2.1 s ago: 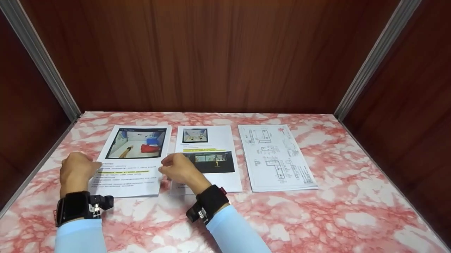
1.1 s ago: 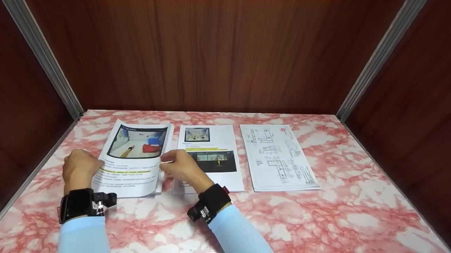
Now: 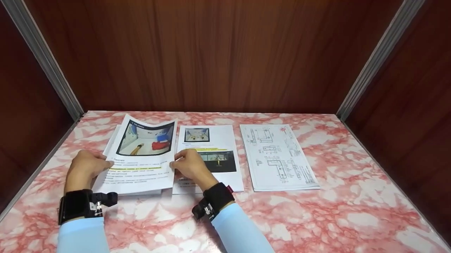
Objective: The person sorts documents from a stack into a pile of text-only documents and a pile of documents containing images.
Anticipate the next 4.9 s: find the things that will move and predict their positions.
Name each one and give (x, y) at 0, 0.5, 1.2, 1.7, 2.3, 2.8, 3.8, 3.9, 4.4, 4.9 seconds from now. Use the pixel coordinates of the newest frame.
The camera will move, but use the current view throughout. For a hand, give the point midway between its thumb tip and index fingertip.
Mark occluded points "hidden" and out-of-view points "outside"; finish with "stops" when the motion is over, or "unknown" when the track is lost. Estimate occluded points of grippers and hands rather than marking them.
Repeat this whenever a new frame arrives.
printed sheet with color photo and highlighted text: (142, 156) (161, 144) (210, 147) (208, 149) (208, 154) (208, 156) stops
left hand: (111, 160) (131, 147) (183, 153) (181, 156) (181, 159) stops
right hand: (175, 161) (195, 150) (245, 154) (244, 157) (243, 161) (242, 162) (243, 158) stops

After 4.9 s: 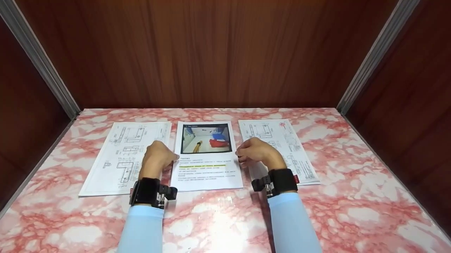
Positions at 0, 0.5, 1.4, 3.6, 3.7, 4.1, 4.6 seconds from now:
left hand: (177, 156) (174, 148) (98, 159) (93, 168) (94, 169) (104, 170) (109, 168)
right hand: (240, 151) (244, 146) (172, 158) (152, 160) (153, 160) (164, 159) (168, 157)

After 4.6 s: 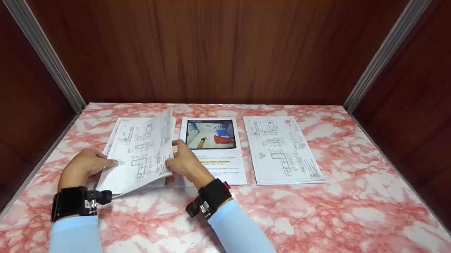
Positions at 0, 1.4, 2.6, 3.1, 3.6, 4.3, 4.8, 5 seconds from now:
white sheet with technical drawing: (140, 153) (142, 152) (141, 137) (141, 135) (144, 132) (211, 121) (272, 132) (282, 134)
left hand: (114, 162) (120, 154) (117, 144) (120, 145) (121, 140) (186, 119) (246, 128) (255, 135)
right hand: (173, 152) (175, 155) (176, 141) (177, 143) (180, 140) (248, 129) (305, 142) (314, 145)

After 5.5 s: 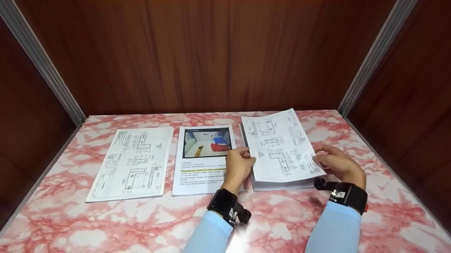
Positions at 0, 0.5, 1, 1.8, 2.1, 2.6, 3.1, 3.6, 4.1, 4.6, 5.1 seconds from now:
left hand: (255, 152) (254, 157) (254, 161) (253, 162) (254, 162) (254, 161) (253, 151) (240, 143) (154, 136) (114, 154) (108, 158)
right hand: (313, 153) (311, 157) (311, 158) (311, 150) (312, 151) (314, 149) (310, 141) (291, 122) (201, 133) (170, 161) (166, 165)

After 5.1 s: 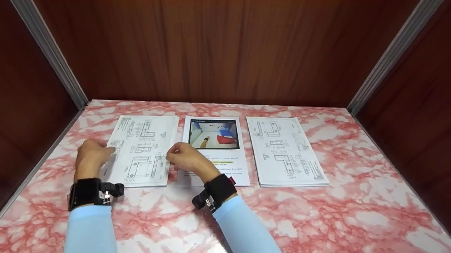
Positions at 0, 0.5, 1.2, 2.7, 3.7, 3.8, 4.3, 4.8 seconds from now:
white sheet with technical drawing: (141, 150) (139, 150) (134, 152) (140, 152) (147, 152) (146, 151) (147, 155) (148, 156)
left hand: (112, 145) (110, 145) (108, 147) (117, 151) (125, 152) stops
right hand: (171, 155) (166, 159) (162, 152) (171, 149) (183, 146) (183, 146) (184, 147) (180, 148)

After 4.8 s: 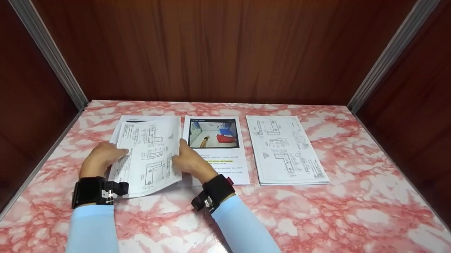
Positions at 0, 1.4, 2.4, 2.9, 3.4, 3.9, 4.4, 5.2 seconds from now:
white sheet with technical drawing: (148, 155) (146, 149) (148, 152) (148, 151) (191, 136) (269, 128) (291, 141) (289, 146)
left hand: (125, 150) (123, 145) (119, 149) (123, 145) (167, 130) (238, 125) (265, 143) (266, 153)
right hand: (180, 148) (179, 148) (179, 151) (181, 148) (225, 137) (299, 132) (320, 143) (316, 146)

